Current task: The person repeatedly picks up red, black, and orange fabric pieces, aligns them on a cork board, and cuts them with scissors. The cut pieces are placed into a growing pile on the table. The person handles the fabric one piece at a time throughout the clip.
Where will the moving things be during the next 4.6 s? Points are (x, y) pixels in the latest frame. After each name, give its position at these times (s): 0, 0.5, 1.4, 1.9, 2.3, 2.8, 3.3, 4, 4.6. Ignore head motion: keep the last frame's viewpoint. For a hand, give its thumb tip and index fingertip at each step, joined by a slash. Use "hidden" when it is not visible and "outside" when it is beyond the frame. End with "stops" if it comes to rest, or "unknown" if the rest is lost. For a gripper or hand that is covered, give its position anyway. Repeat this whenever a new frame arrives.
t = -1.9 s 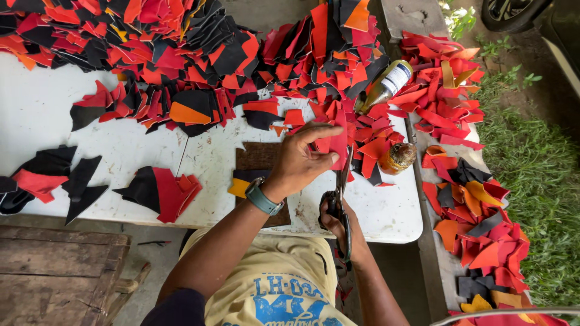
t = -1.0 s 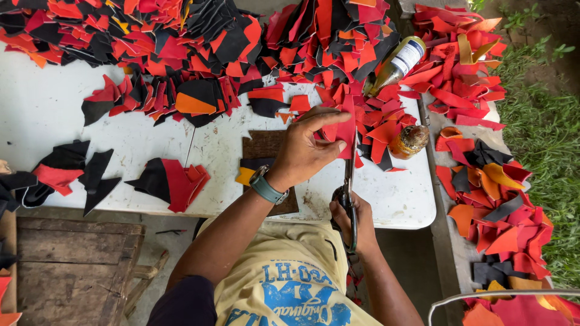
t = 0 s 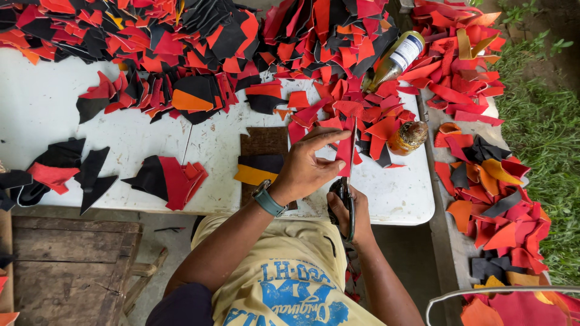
black-handled scissors: (347, 186) (357, 177) (338, 157) stops
narrow red fabric strip: (344, 152) (305, 176) (300, 173) (270, 160) (263, 158) (261, 154) (266, 156) (248, 135) hidden
black and yellow fabric piece: (257, 169) (257, 169) (245, 161) (246, 158) (246, 157) (247, 161) (268, 169) (259, 165) (246, 159)
left hand: (342, 163)/(349, 132) (308, 160)/(306, 140) (272, 182)/(271, 171) (262, 177)/(258, 167) (261, 175)/(263, 162) (259, 178)/(263, 162) (256, 156)/(254, 148) (244, 146)/(242, 142) (220, 143)/(221, 132)
right hand: (329, 194)/(334, 204) (358, 201)/(376, 191) (314, 166)/(309, 156) (272, 152)/(277, 148) (271, 166)/(275, 155) (268, 184)/(267, 175) (264, 159)/(273, 154) (261, 146)/(254, 137) (239, 154)/(241, 132)

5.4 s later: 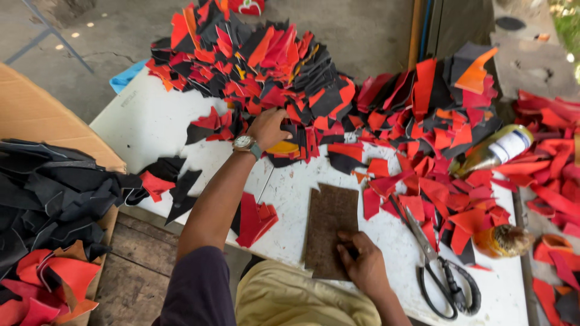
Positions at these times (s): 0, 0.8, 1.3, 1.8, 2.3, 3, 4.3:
black-handled scissors: (434, 260) (434, 260) (434, 260) (434, 260) (434, 260) (434, 260) (468, 302)
black and red fabric piece: hidden (218, 16) (348, 231) (327, 257) (318, 264) (332, 250) (321, 265)
left hand: (297, 132)/(291, 114) (220, 8)/(221, 18) (349, 271)/(344, 262) (315, 246)/(311, 243) (324, 249)/(334, 240) (317, 249)/(310, 245) (321, 252)/(318, 246)
right hand: (341, 248)/(344, 236) (342, 244)/(344, 235) (359, 237)/(352, 228) (356, 276)/(355, 251) (356, 284)/(356, 252) (422, 299)/(426, 271) (424, 321)/(427, 316)

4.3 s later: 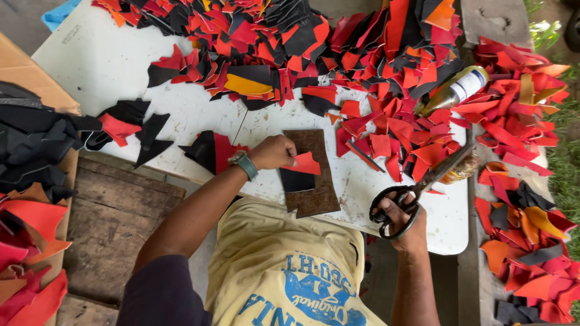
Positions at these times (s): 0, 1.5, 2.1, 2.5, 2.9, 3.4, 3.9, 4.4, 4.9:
black-handled scissors: (418, 189) (397, 189) (398, 189) (404, 186) (415, 189) (414, 187) (414, 189) (416, 189) (394, 187)
left hand: (299, 160)/(296, 156) (312, 229)/(305, 187) (311, 238)/(306, 189) (302, 172)/(295, 153) (292, 173)/(288, 179) (290, 174)/(281, 183) (291, 156)/(291, 148) (306, 178)/(323, 171) (293, 168)/(287, 168)
right hand: (384, 201)/(386, 198) (371, 203)/(371, 199) (370, 202)/(371, 198) (385, 200)/(386, 201) (394, 200)/(393, 202) (393, 200)/(393, 201) (393, 202)/(393, 203) (396, 202)/(396, 204) (388, 209)/(405, 194)

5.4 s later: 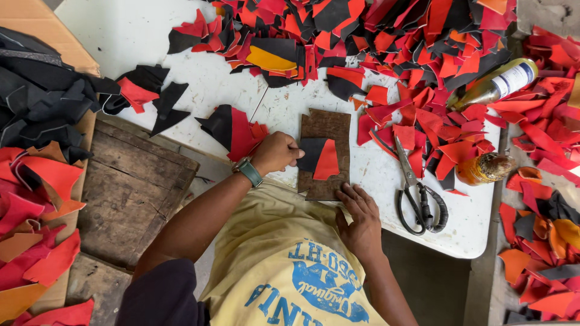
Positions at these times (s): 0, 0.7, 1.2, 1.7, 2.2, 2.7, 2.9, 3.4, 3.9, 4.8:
left hand: (302, 153)/(296, 157) (307, 148)/(299, 153) (322, 162)/(327, 146) (307, 141)/(312, 135) (311, 141)/(311, 136) (316, 151)/(326, 143) (319, 149)/(326, 142) (319, 144)/(331, 130) (317, 141)/(327, 128) (325, 137)/(322, 139)
right hand: (339, 212)/(339, 192) (340, 205)/(340, 184) (339, 205)/(338, 186) (340, 202)/(340, 184) (340, 199)/(348, 179) (331, 183)/(345, 161) (340, 191)/(356, 163) (323, 199)/(347, 160) (327, 194)/(340, 155) (327, 194)/(343, 158)

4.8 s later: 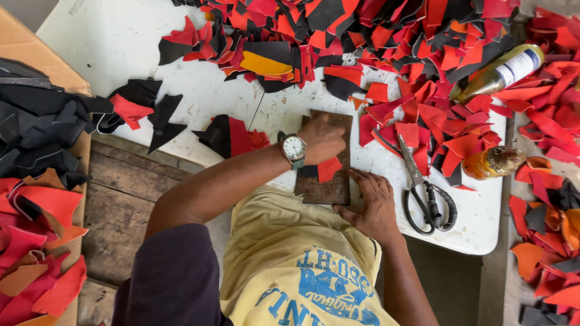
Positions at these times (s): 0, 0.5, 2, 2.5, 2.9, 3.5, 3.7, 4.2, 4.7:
black-handled scissors: (419, 183) (419, 183) (438, 194) (412, 192) (413, 197) (442, 206) (428, 208) (421, 204) (421, 204)
black and red fabric piece: (322, 167) (339, 155) (354, 150) (419, 175) (426, 179) (331, 160) (324, 159) (319, 153) (310, 150)
left hand: (331, 148)/(328, 149) (335, 144)/(340, 134) (352, 150)/(364, 135) (417, 182)/(433, 150) (426, 186)/(441, 156) (324, 161)/(334, 138) (319, 160)/(332, 137) (295, 154)/(293, 127) (296, 156)/(296, 131)
right hand: (337, 210)/(352, 172) (362, 172)/(363, 154) (425, 215)/(430, 205) (393, 207)/(395, 205) (397, 204)/(397, 214) (436, 231)/(457, 225) (438, 237)/(457, 217) (327, 191)/(336, 167) (322, 190)/(325, 170)

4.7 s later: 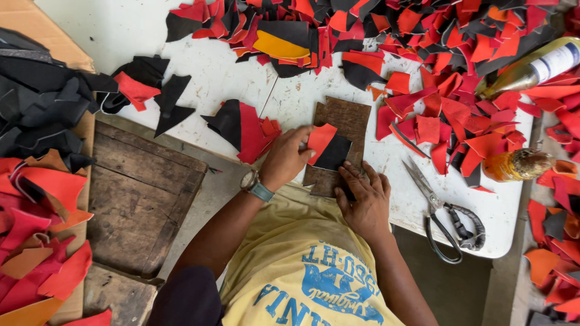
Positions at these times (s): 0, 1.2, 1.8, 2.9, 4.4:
black and red fabric piece: (328, 148) (336, 153) (342, 156) (346, 166) (335, 145)
angular crimson fabric scrap: hidden (453, 128) (481, 157) (404, 148) (359, 167)
left hand: (313, 152)/(313, 126) (321, 172)/(340, 161) (330, 175)/(346, 163) (406, 127)/(397, 126) (333, 169)/(350, 152)
right hand: (338, 190)/(343, 169) (437, 134)/(453, 127) (465, 159)/(503, 133) (409, 157)/(417, 139) (361, 183)/(384, 149)

